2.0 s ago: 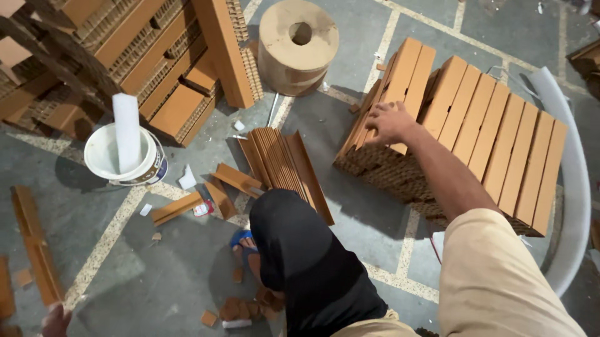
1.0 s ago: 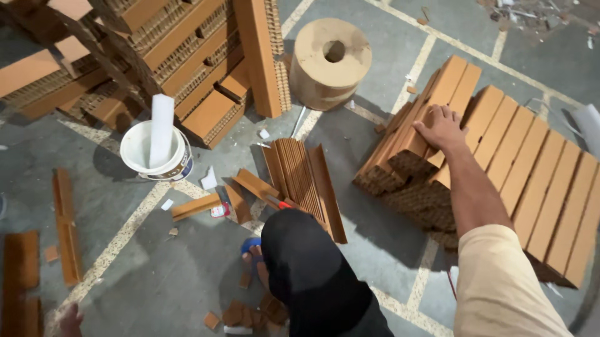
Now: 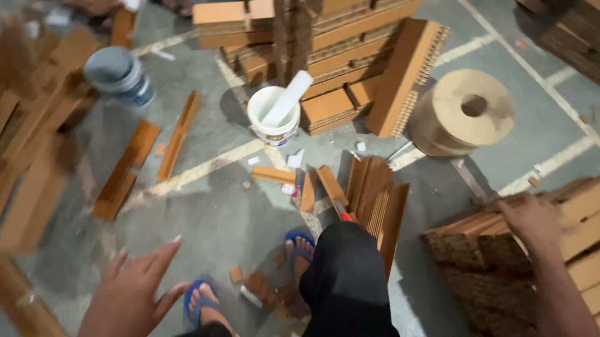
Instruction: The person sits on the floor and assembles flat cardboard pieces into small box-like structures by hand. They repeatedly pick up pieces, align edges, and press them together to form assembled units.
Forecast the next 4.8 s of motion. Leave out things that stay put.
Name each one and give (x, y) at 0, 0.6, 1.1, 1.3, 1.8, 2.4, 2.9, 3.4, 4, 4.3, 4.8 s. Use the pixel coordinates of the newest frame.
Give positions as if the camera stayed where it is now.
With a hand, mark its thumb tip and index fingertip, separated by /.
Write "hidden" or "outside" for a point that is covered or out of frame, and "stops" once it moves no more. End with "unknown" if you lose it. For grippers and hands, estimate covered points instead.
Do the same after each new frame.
notched honeycomb cardboard block: hidden outside outside outside outside (180, 220) (222, 247) (212, 239) (222, 247) (220, 244) (221, 238)
notched cardboard angle strip: (179, 136) (179, 136) (179, 136) (179, 136) (179, 136) (179, 136) (179, 136) (179, 136) (179, 136) (184, 129) (162, 177)
left hand: (180, 290)/(174, 243) (178, 272)/(176, 260) (195, 268)/(191, 257) (199, 265)/(194, 254) (190, 247)/(183, 231) (109, 304)/(88, 297) (121, 309)/(97, 289) (205, 280)/(188, 242) (207, 280)/(194, 243) (203, 275)/(191, 239) (203, 252)/(193, 233)
right hand: (499, 201)/(524, 199) (357, 6)/outside outside outside outside (187, 228)/(166, 160) (209, 274)/(178, 244) (224, 234)/(221, 211) (174, 167)/(189, 158) (185, 162)/(188, 162) (195, 211)/(191, 209)

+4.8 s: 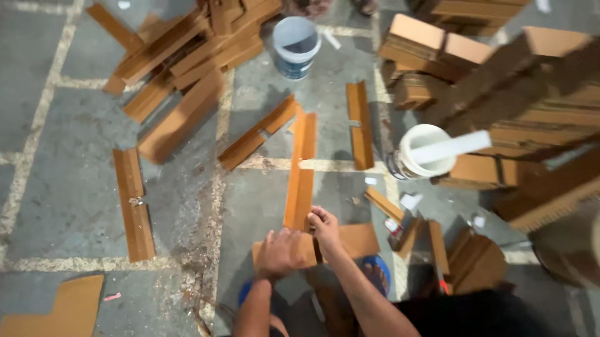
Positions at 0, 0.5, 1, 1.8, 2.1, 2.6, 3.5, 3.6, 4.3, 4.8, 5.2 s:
notched honeycomb cardboard block: (316, 248) (329, 253) (329, 253) (329, 253) (329, 253) (329, 253) (329, 253) (329, 253) (329, 253) (319, 244) (317, 243)
notched cardboard angle strip: (302, 168) (319, 186) (302, 201) (314, 213) (377, 250) (360, 276) (330, 273) (330, 275) (337, 219) (313, 226) (311, 227)
left hand: (301, 255)/(296, 231) (329, 243)/(334, 217) (338, 262)/(327, 238) (333, 252)/(332, 243) (355, 293)/(353, 270) (361, 302)/(352, 244) (342, 273)/(334, 262) (347, 278)/(334, 251) (305, 242)/(305, 216) (286, 240)/(291, 218) (303, 262)/(298, 220)
right hand: (312, 213)/(308, 209) (356, 251)/(344, 243) (342, 287)/(342, 250) (341, 289)/(342, 248) (387, 266)/(379, 218) (360, 290)/(366, 254) (335, 287)/(340, 273) (335, 286)/(344, 274) (355, 244)/(358, 230) (339, 253)/(342, 211) (345, 259)/(338, 219)

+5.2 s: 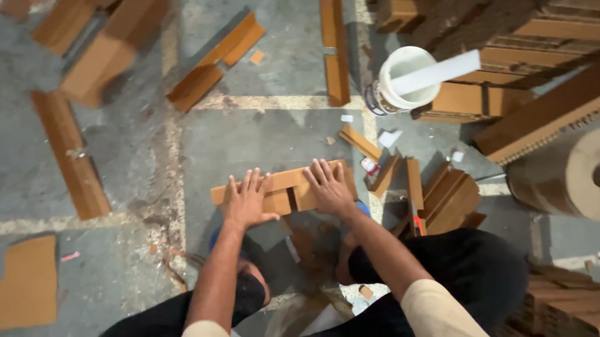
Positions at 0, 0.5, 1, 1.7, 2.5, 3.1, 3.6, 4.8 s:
notched cardboard angle strip: (279, 181) (289, 186) (285, 192) (294, 186) stops
left hand: (275, 215)/(267, 173) (273, 217)/(282, 179) (292, 224)/(279, 182) (226, 189)/(221, 181) (276, 202)/(258, 172) (271, 207)/(279, 183) (272, 205)/(284, 183) (276, 204)/(287, 184)
right hand: (318, 207)/(308, 168) (316, 203)/(317, 168) (318, 216)/(316, 176) (355, 172)/(352, 164) (324, 192)/(336, 165) (309, 201)/(305, 176) (300, 211)/(298, 185) (336, 149)/(340, 150)

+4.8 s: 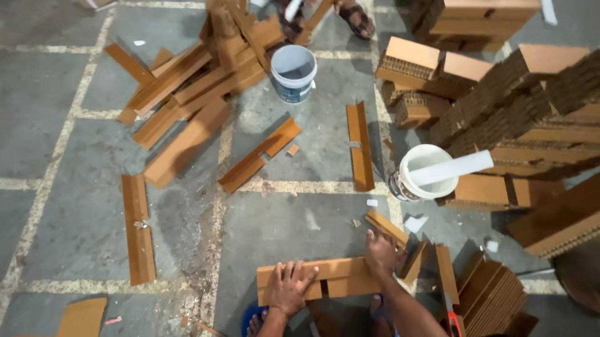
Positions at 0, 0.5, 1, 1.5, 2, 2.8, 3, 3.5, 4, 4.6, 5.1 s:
left hand: (304, 287)/(316, 267) (296, 295)/(311, 275) (298, 289)/(309, 268) (299, 291)/(307, 270) (301, 292)/(313, 273) (322, 280)/(311, 259) (321, 261)/(305, 259) (272, 261)/(259, 258) (252, 263)/(248, 264) (311, 307)/(309, 267) (313, 300)/(310, 264)
right hand: (364, 234)/(369, 235) (340, 253)/(351, 253) (316, 254)/(324, 238) (309, 268)/(310, 250) (344, 301)/(343, 262) (350, 292)/(349, 260) (348, 293)/(341, 268) (351, 296)/(339, 270) (347, 295)/(337, 268) (343, 304)/(335, 274) (306, 257)/(312, 237)

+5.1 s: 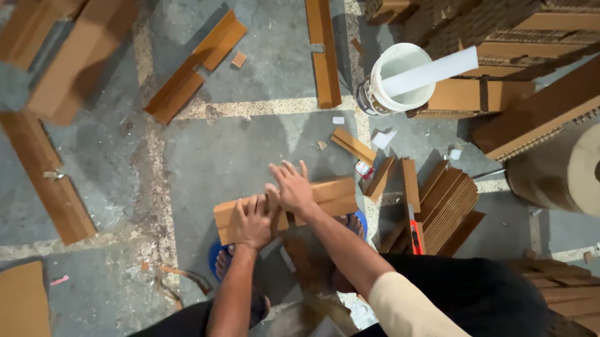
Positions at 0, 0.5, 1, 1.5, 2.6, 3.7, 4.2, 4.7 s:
left hand: (283, 228)/(277, 194) (286, 228)/(279, 192) (287, 184)/(273, 188) (210, 199)/(197, 196) (200, 213)/(209, 212) (266, 196)/(256, 187) (231, 208)/(223, 206) (272, 199)/(266, 195)
right hand: (272, 187)/(277, 166) (304, 220)/(302, 185) (306, 209)/(295, 193) (303, 224)/(294, 198) (345, 178)/(345, 175) (290, 188)/(293, 180) (316, 189)/(322, 177) (274, 200)/(278, 184)

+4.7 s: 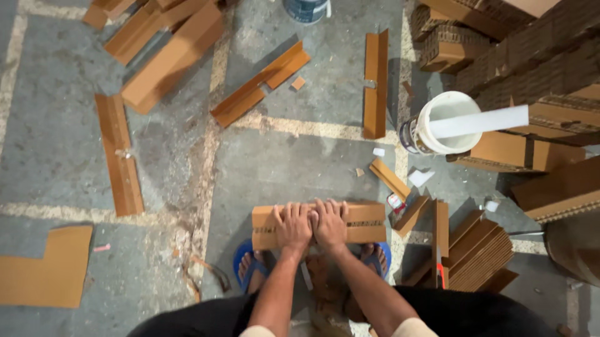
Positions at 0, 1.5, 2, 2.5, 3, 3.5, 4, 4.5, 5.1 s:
notched honeycomb cardboard block: (319, 227) (326, 245) (326, 245) (326, 245) (326, 222) (321, 217) (315, 216) (318, 211) (318, 208)
notched cardboard angle strip: (319, 213) (327, 235) (327, 235) (327, 235) (326, 207) (322, 207) (315, 218) stops
notched cardboard angle strip: (376, 84) (376, 84) (376, 84) (376, 84) (376, 84) (376, 84) (376, 84) (373, 71) (338, 109)
left hand: (311, 213)/(305, 208) (330, 177)/(321, 153) (380, 276)/(382, 218) (420, 298)/(425, 282) (257, 219)/(255, 223) (305, 215)/(287, 195) (321, 210)/(309, 189) (325, 209)/(311, 190) (325, 193)/(313, 175)
right hand: (312, 214)/(318, 200) (348, 208)/(336, 185) (426, 269)/(394, 209) (413, 194)/(407, 185) (393, 204)/(393, 207) (374, 208)/(391, 196) (358, 147)/(381, 133) (359, 123)/(393, 105) (344, 157)/(338, 155)

